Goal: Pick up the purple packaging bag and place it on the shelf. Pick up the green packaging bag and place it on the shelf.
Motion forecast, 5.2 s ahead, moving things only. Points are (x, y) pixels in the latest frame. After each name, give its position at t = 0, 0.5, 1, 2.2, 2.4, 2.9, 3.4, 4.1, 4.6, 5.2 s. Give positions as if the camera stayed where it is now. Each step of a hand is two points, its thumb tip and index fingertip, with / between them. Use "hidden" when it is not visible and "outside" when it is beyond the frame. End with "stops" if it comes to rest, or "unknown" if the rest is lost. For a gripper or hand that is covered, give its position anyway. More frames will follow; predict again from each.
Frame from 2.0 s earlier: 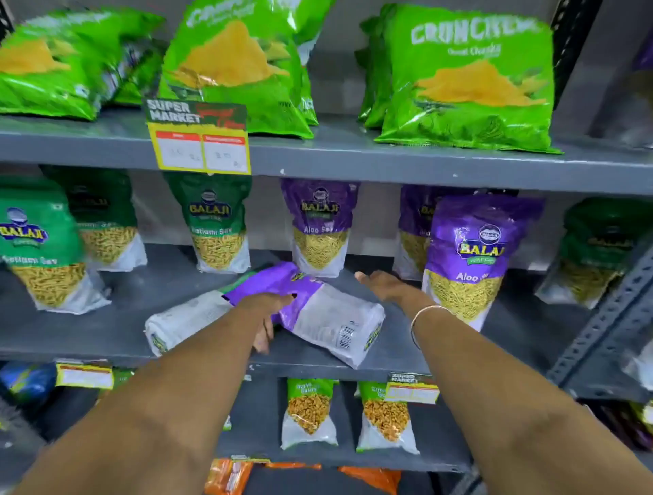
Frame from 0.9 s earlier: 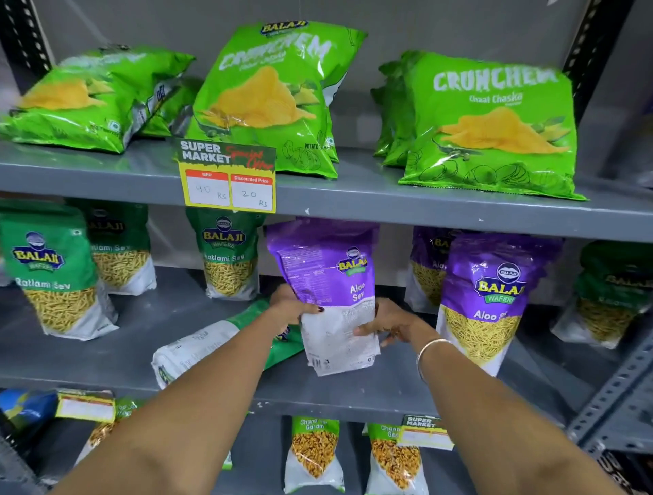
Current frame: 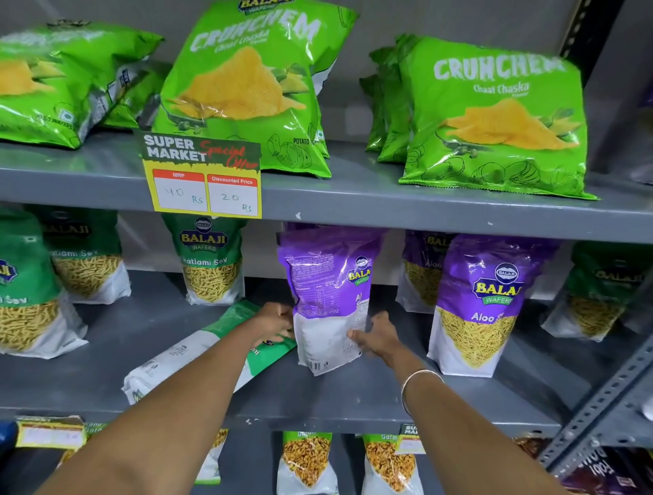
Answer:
green Balaji Ratlami Sev bag: (199, 349) (199, 349) (199, 349) (199, 349) (199, 349) (193, 376) (151, 374) (140, 309) (164, 287) (164, 294)
left hand: (291, 325)/(303, 318) (320, 339)/(299, 304) (310, 335)/(313, 311) (307, 335)/(302, 313) (305, 339)/(297, 315) (213, 337)/(193, 341) (179, 356)/(160, 367) (147, 342)/(145, 322) (150, 344)/(161, 314) (157, 346)/(161, 300)
right hand: (348, 334)/(369, 324) (333, 357)/(338, 325) (338, 354)/(346, 323) (345, 334)/(349, 311) (346, 338)/(348, 317) (309, 358)/(322, 362) (194, 366)/(223, 368) (179, 340)/(206, 319) (198, 321)/(226, 307) (191, 340)/(202, 318)

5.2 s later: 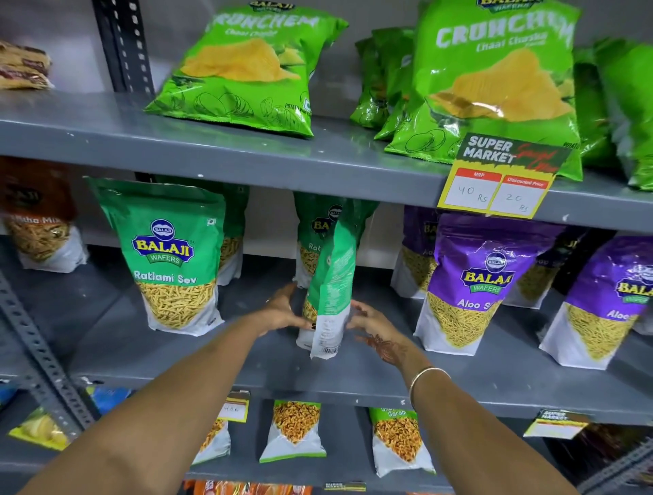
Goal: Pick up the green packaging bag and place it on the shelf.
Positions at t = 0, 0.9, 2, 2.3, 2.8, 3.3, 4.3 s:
green Balaji Ratlami Sev bag: (167, 257) (167, 257) (167, 257) (167, 257) (186, 259) (176, 279) (181, 285)
left hand: (312, 329)/(295, 284) (313, 320)/(309, 281) (289, 324)/(279, 320) (192, 330)/(173, 355) (162, 314)/(160, 289) (145, 344)/(144, 308) (137, 356)/(136, 313)
right hand: (343, 325)/(342, 304) (338, 328)/(351, 296) (352, 350)/(364, 353) (277, 335)/(285, 337) (180, 310)/(204, 289) (163, 339)/(195, 311) (155, 348)/(188, 314)

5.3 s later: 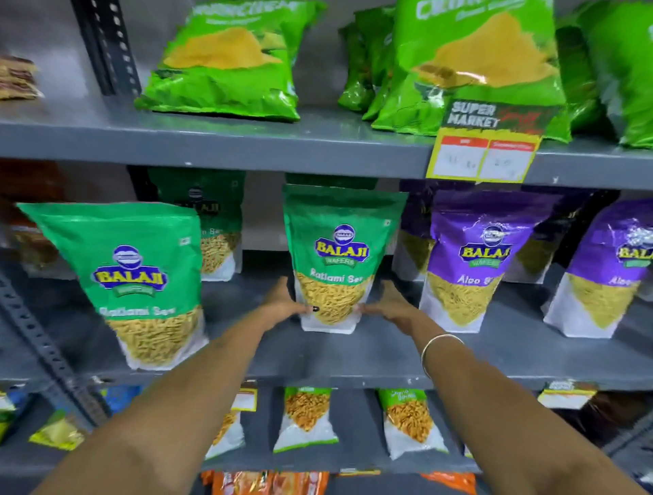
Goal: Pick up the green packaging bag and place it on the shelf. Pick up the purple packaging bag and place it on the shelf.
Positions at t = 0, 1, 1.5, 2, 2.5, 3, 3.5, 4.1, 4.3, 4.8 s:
purple Balaji Aloo Sev bag: (476, 261) (476, 261) (476, 261) (476, 261) (464, 261) (476, 270) (497, 290) (507, 293) stops
green Balaji Ratlami Sev bag: (339, 259) (338, 285) (340, 286) (323, 289) stops
left hand: (313, 311)/(295, 288) (318, 347)/(295, 320) (319, 347)/(295, 320) (341, 339)/(316, 299) (464, 308)/(415, 276) (475, 317)/(441, 296) (481, 338)/(449, 316) (487, 336)/(447, 316) (489, 338)/(448, 317) (495, 341)/(432, 300)
right hand: (347, 309)/(373, 285) (339, 347)/(353, 307) (338, 348)/(352, 307) (406, 332)/(429, 323) (485, 303)/(499, 281) (488, 319)/(483, 303) (512, 344)/(498, 321) (518, 341)/(503, 320) (521, 343)/(504, 324) (549, 326)/(561, 307)

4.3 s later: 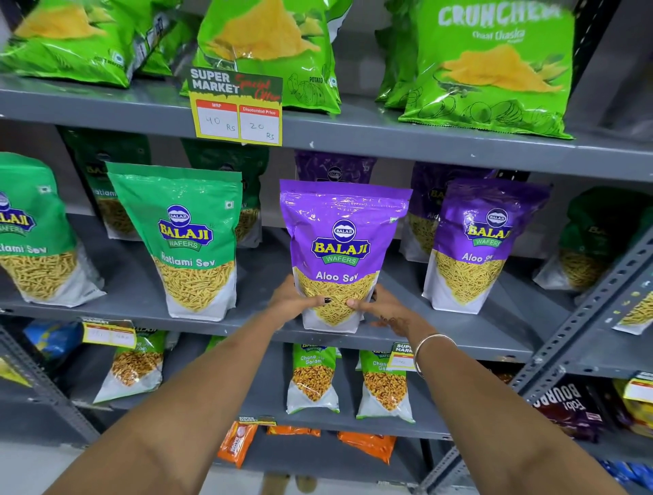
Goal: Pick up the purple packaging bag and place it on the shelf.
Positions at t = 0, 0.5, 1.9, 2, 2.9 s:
purple Balaji Aloo Sev bag: (477, 246) (477, 246) (473, 264) (477, 267) (484, 272)
left hand: (329, 298)/(308, 280) (323, 298)/(281, 260) (461, 310)/(441, 292) (463, 315)/(443, 297) (474, 318)/(444, 299)
right hand: (349, 302)/(351, 288) (389, 292)/(419, 279) (488, 307)/(493, 288) (490, 312)/(494, 294) (504, 305)/(512, 292)

